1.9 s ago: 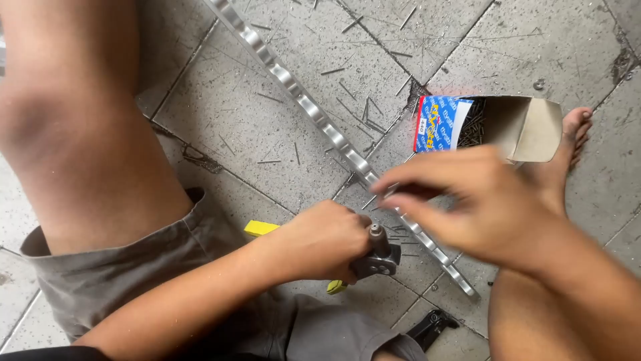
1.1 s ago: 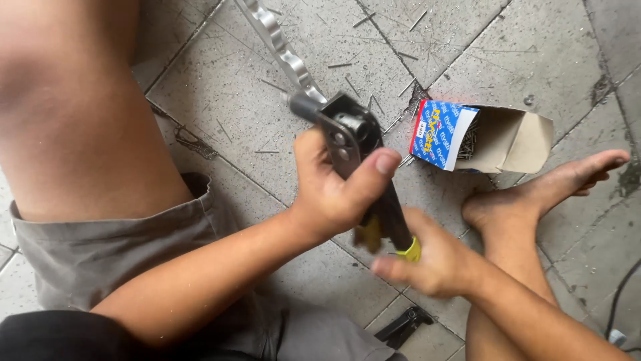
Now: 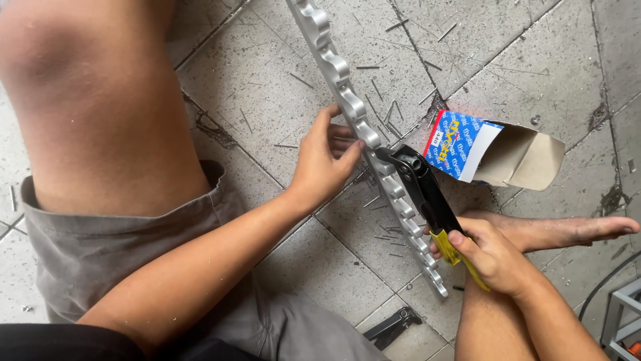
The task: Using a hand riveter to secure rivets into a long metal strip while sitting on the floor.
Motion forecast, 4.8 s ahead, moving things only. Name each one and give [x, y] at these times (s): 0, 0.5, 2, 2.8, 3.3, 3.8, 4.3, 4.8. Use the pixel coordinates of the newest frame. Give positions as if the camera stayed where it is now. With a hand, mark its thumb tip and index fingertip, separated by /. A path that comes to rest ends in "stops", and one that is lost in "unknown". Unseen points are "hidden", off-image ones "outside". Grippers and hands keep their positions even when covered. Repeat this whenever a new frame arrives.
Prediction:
black hand riveter with yellow grips: [433, 204] [431, 202] [428, 203] [431, 209] [406, 233] [417, 230] [399, 228] [404, 225]
long wavy metal strip: [367, 135] [365, 132] [363, 132] [358, 129] [367, 132] [378, 119] stops
left hand: [360, 145]/[347, 108] [359, 145]/[349, 109] [401, 158]/[435, 188] [407, 161]/[430, 189] [428, 169]/[420, 210] [433, 174]/[412, 206] [422, 176]/[410, 206] [403, 180]/[403, 199]
right hand: [451, 235]/[432, 241] [453, 236]/[435, 248] [424, 246]/[443, 245] [454, 266]/[455, 250] [392, 293]/[393, 292] [416, 300]/[417, 295] [390, 281]/[390, 259] [401, 327]/[382, 290]

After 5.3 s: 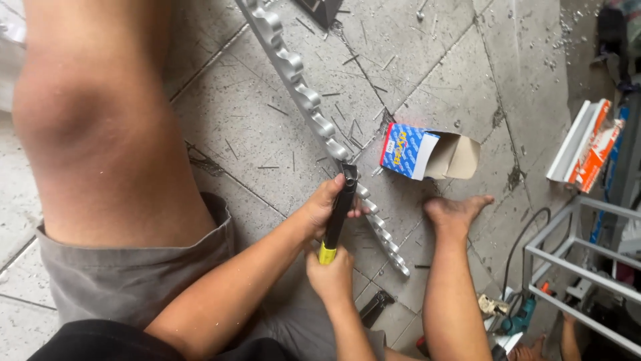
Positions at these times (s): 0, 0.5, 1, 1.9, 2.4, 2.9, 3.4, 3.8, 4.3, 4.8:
black hand riveter with yellow grips: [338, 216] [336, 209] [338, 215] [390, 225] [387, 230] [378, 222] [375, 203] [400, 230] [400, 250] [400, 225]
long wavy metal strip: [330, 140] [334, 141] [332, 137] [343, 115] [325, 127] [344, 142] [346, 137] [350, 135] [384, 131] [387, 115]
left hand: [343, 177]/[355, 200] [325, 159]/[361, 183] [327, 159]/[364, 180] [390, 167]/[399, 188] [375, 180]/[374, 206] [369, 184]/[370, 199] [369, 170]/[383, 192] [376, 178]/[365, 174] [392, 91]/[377, 81] [376, 55]/[367, 55]
right hand: [310, 250]/[321, 257] [315, 242]/[321, 248] [307, 252]/[317, 254] [385, 289]/[384, 273] [396, 295]/[409, 300] [381, 284]/[391, 284] [367, 230]/[374, 240] [393, 255]/[395, 273] [387, 276]/[386, 290] [382, 253]/[378, 269]

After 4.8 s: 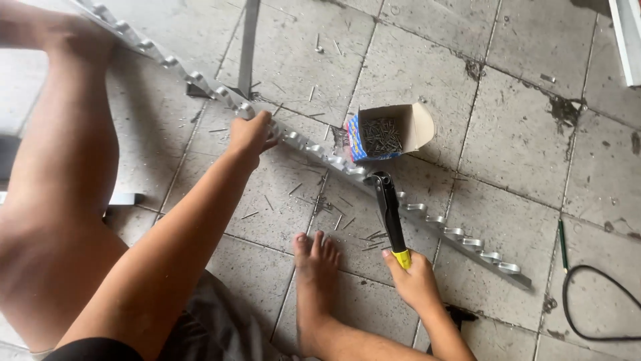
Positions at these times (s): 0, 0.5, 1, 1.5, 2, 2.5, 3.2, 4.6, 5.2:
black hand riveter with yellow grips: [392, 221] [374, 213] [350, 238] [373, 240] [376, 246] [366, 243] [377, 249] [383, 253] [383, 248]
long wavy metal strip: [301, 143] [309, 152] [295, 193] [308, 188] [298, 179] [316, 193] [323, 197] [315, 189] [304, 181]
left hand: [266, 115]/[268, 118] [350, 170]/[328, 164] [360, 226]/[354, 234] [345, 204]/[378, 222] [352, 218]/[368, 239] [330, 209]/[365, 228] [344, 208]/[374, 231] [357, 208]/[381, 232] [375, 210]/[391, 235]
right hand: [387, 255]/[394, 273] [370, 249]/[375, 265] [354, 268]/[359, 277] [379, 276]/[385, 276] [391, 295]/[397, 292] [372, 279]/[377, 279] [368, 297]/[384, 294] [371, 298]/[385, 297] [373, 290]/[387, 295]

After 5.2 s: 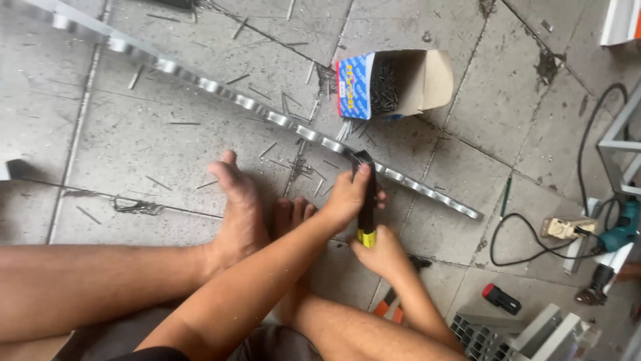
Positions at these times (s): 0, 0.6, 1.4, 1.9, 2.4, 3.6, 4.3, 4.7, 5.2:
black hand riveter with yellow grips: [367, 201] [366, 203] [399, 198] [371, 224] [354, 240] [380, 260] [372, 245] [343, 218] [333, 201]
long wavy metal strip: [275, 117] [261, 121] [256, 124] stops
small silver rivet: hidden hidden hidden hidden hidden [381, 197] [362, 190] hidden hidden
left hand: [365, 158]/[376, 186] [360, 163]/[371, 184] [399, 233]/[395, 198] [378, 256]/[359, 196] [370, 275]/[354, 218] [355, 285]/[351, 256] [386, 298]/[354, 252] [360, 219]/[342, 200] [301, 195]/[286, 147]
right hand: [352, 245]/[364, 246] [354, 246]/[364, 241] [425, 276]/[413, 256] [375, 100]/[370, 88] [376, 97]/[374, 98] [372, 214]/[368, 187] [403, 236]/[390, 191] [336, 269]/[322, 265] [338, 238]/[323, 238]

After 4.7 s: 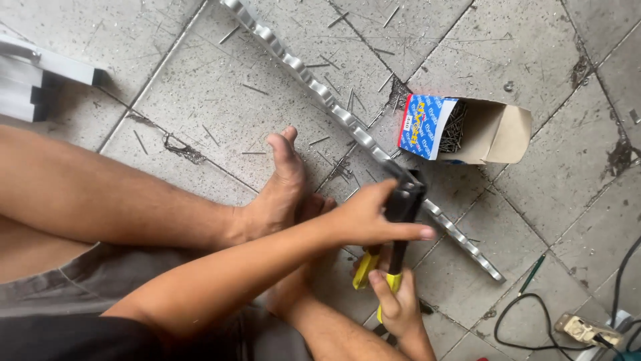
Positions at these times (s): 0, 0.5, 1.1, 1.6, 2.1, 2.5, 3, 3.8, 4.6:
black hand riveter with yellow grips: [399, 231] [386, 214] [413, 218] [400, 219] [406, 229] [392, 215] [391, 216] [392, 217] [450, 226]
long wavy metal strip: [361, 135] [361, 135] [357, 132] [352, 124] [403, 155] [373, 154] [365, 146] [357, 139] [349, 106]
left hand: [422, 235]/[404, 213] [365, 196]/[366, 149] [363, 202]/[366, 154] [407, 207]/[392, 192] [393, 179]/[404, 206] [393, 173]/[401, 205] [389, 169]/[401, 201] [394, 169]/[407, 200] [459, 258]/[455, 219]
right hand: [374, 276]/[360, 269] [381, 249]/[364, 245] [423, 250]/[395, 243] [375, 261]/[390, 258] [415, 295]/[421, 300] [378, 254]/[383, 265] [371, 251]/[378, 243] [371, 249]/[382, 252] [463, 309]/[453, 295]

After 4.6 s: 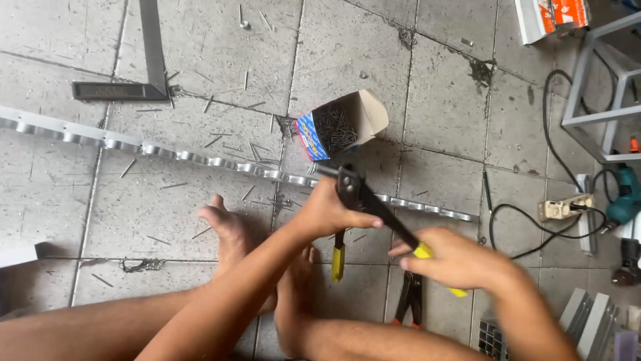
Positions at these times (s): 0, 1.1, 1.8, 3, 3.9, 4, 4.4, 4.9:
black hand riveter with yellow grips: [366, 209] [348, 250] [358, 267] [338, 228] [332, 216] [332, 214] [331, 217] [336, 222]
long wavy metal strip: [245, 168] [245, 168] [245, 168] [245, 168] [245, 168] [245, 168] [248, 172] [228, 166]
small silver rivet: hidden [342, 122] [328, 210] hidden hidden hidden hidden hidden
left hand: [381, 230]/[365, 201] [350, 292]/[342, 260] [350, 297]/[340, 265] [350, 200]/[336, 210] [310, 180]/[328, 210] [305, 182]/[327, 214] [322, 178]/[340, 194] [308, 187]/[331, 203]
right hand: [410, 267]/[404, 260] [369, 165]/[356, 154] [336, 222]/[317, 198] [338, 291]/[324, 258] [342, 259]/[354, 258] [348, 254]/[365, 247] [333, 264]/[349, 253] [361, 275]/[367, 269]

